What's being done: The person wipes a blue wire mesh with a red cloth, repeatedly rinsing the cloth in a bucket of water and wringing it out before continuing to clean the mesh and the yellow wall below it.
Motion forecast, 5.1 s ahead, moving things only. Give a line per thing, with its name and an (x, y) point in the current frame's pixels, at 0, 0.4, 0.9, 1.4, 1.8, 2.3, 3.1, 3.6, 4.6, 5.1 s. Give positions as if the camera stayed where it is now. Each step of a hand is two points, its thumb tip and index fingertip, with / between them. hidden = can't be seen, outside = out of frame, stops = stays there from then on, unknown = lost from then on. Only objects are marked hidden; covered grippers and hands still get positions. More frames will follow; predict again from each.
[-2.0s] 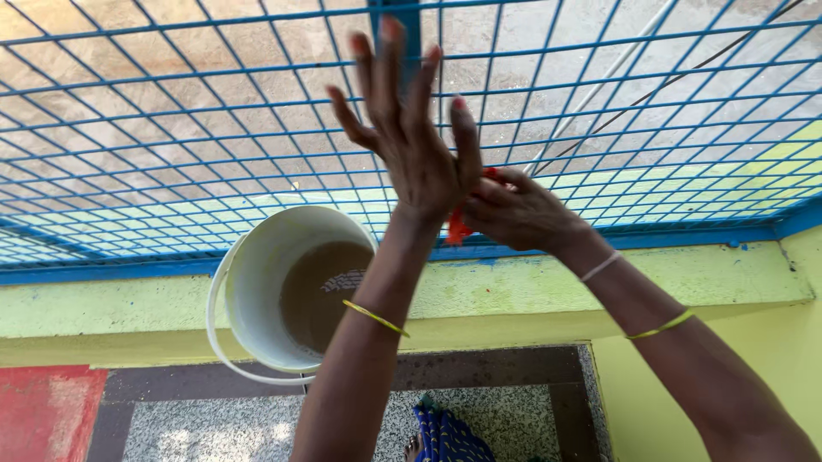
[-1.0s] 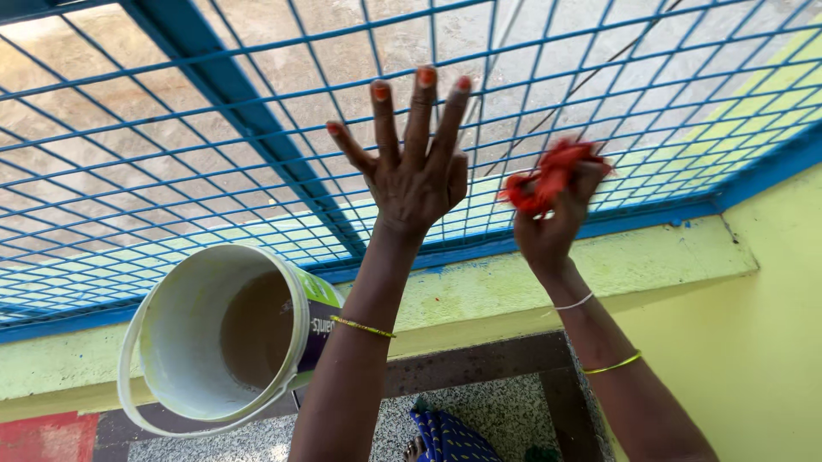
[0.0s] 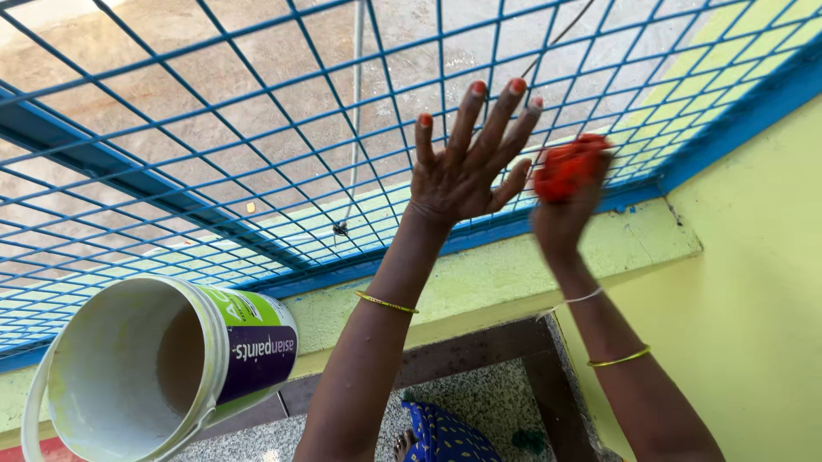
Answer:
red cloth: (569, 168) (669, 162) (486, 232) (665, 145) (754, 105) (639, 188) (658, 191) (763, 65) (615, 164) (701, 70)
left hand: (511, 155)/(533, 106) (499, 146)/(532, 106) (502, 145)/(533, 105) (507, 142)/(537, 99) (501, 140)/(530, 90) (515, 147)/(548, 109) (525, 145)/(553, 107) (516, 141)/(556, 104) (517, 145)/(559, 107) (513, 142)/(564, 106)
right hand: (548, 173)/(583, 150) (613, 181)/(636, 172) (499, 245)/(500, 237) (647, 153)/(659, 133) (713, 130)/(744, 119) (626, 202)/(636, 175) (635, 212)/(657, 182) (729, 101)/(757, 73) (578, 170)/(589, 159) (672, 76)/(675, 68)

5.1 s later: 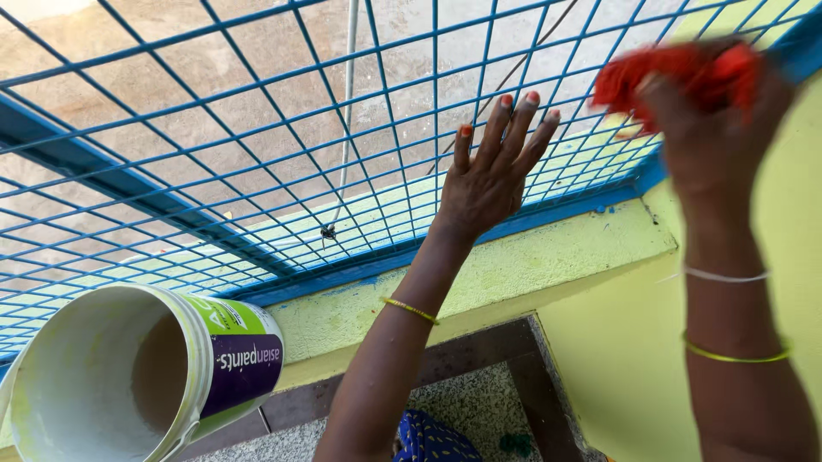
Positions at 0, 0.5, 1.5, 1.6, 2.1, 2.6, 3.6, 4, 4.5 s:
red cloth: (674, 81) (591, 140) (618, 56) (569, 108) (521, 154) (534, 18) (500, 8) (429, 222) (431, 72)
left hand: (502, 151)/(549, 116) (465, 161)/(485, 114) (462, 155)/(490, 114) (466, 157)/(491, 115) (456, 162)/(486, 115) (367, 133)/(338, 80) (378, 138)/(349, 80) (370, 150)/(385, 94) (365, 192)/(325, 109)
right hand: (649, 86)/(651, 79) (553, 153)/(566, 161) (556, 66)/(562, 59) (536, 119)/(536, 120) (510, 158)/(515, 166) (506, 60)/(493, 57) (459, 36)/(475, 25) (427, 234)/(421, 230) (383, 106)/(375, 80)

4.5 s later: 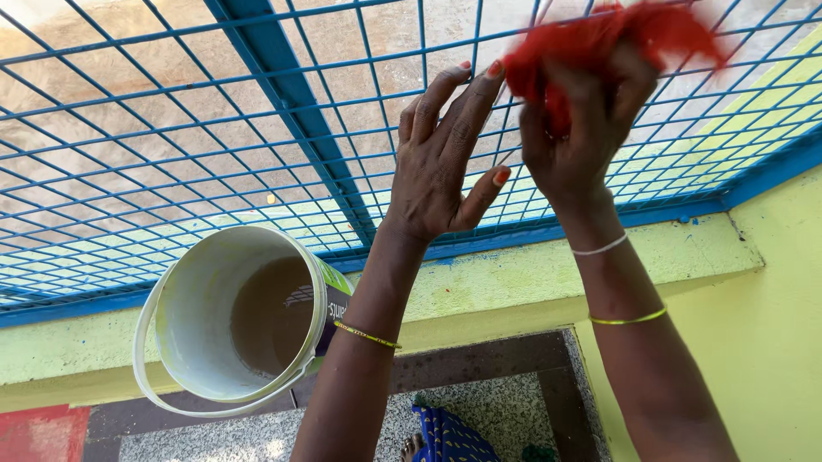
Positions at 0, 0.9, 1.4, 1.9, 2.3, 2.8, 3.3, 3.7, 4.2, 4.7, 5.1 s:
red cloth: (604, 54) (464, 248) (490, 254) (461, 253) (639, 218) (607, 227) (644, 237) (712, 222) (726, 267) (690, 221) (691, 231)
left hand: (507, 162)/(493, 78) (455, 220)/(462, 182) (440, 223)/(460, 190) (530, 251)/(537, 229) (537, 265)/(538, 233) (570, 267)/(579, 229) (611, 283)/(601, 240) (614, 282)/(602, 238) (623, 284)/(616, 240) stops
right hand: (539, 83)/(546, 56) (442, 270)/(435, 275) (511, 259)/(489, 250) (486, 264)/(500, 238) (626, 232)/(634, 231) (610, 244)/(609, 231) (653, 248)/(655, 238) (695, 236)/(708, 223) (732, 266)/(745, 270) (693, 235)/(695, 227) (680, 237)/(686, 222)

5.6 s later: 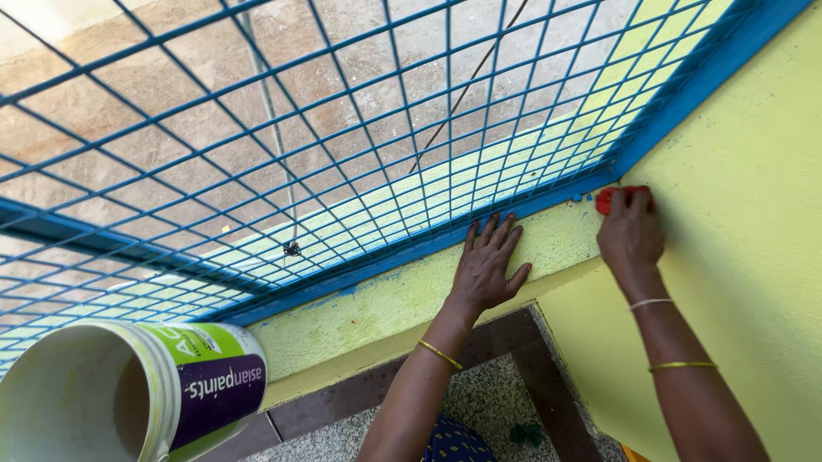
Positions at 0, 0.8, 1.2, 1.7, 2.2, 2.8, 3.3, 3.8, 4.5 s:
red cloth: (619, 200) (452, 263) (415, 274) (128, 366) hidden hidden (94, 432) (77, 390) (95, 397)
left hand: (529, 265)/(518, 227) (443, 318)/(414, 267) (390, 343)/(350, 292) (169, 402)/(47, 359) (62, 418)/(57, 383) (32, 425)/(7, 372) (53, 424)/(59, 350) (77, 407)/(84, 346) (63, 442)/(30, 392)
right hand: (613, 214)/(621, 197) (434, 276)/(436, 264) (400, 287)/(401, 277) (156, 331)/(135, 326) (172, 418)/(167, 396) (169, 432)/(163, 414) (126, 438)/(118, 420) (61, 436)/(57, 378) (111, 429)/(110, 404)

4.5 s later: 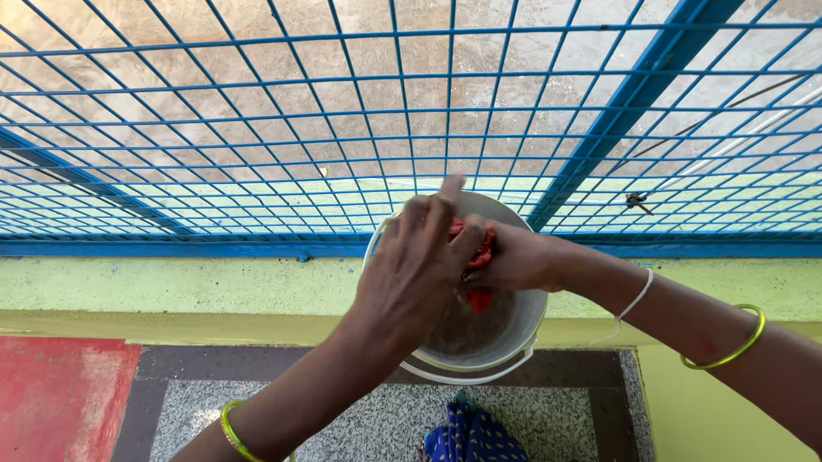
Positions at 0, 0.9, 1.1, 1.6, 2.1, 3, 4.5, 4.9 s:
red cloth: (475, 254) (459, 257) (477, 259) (455, 276) (447, 270) (451, 264) outside outside
left hand: (456, 278)/(478, 225) (441, 296)/(435, 241) (452, 258)/(453, 223) (441, 270)/(432, 257) (437, 283)/(421, 292) (448, 296)/(446, 287) outside outside
right hand: (455, 287)/(440, 266) (457, 288)/(451, 214) (473, 301)/(441, 247) (465, 281)/(455, 236) (452, 244)/(444, 229) (447, 241)/(439, 222) outside outside

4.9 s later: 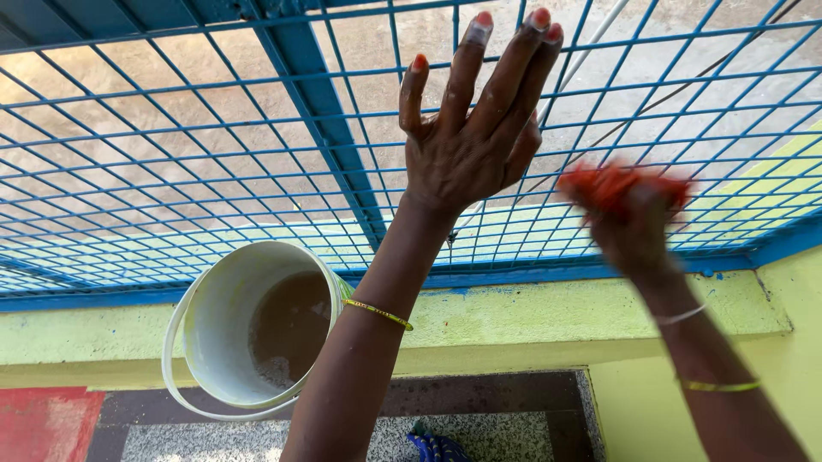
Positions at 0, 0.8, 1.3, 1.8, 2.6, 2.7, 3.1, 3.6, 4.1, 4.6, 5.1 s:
red cloth: (623, 191) (650, 130) (591, 139) (693, 96) (753, 80) (764, 77) (530, 36) (728, 94) (388, 68) (648, 73) (403, 125)
left hand: (519, 106)/(549, 40) (531, 124)/(561, 66) (527, 125)/(558, 64) (548, 147)/(546, 66) (503, 110)/(498, 44) (504, 114)/(498, 47) (505, 117)/(481, 74) (386, 120)/(318, 69) (382, 124)/(282, 98) (379, 124)/(300, 105) (375, 133)/(319, 88)
right hand: (575, 198)/(585, 182) (603, 155)/(632, 125) (583, 160)/(576, 143) (653, 128)/(657, 93) unknown

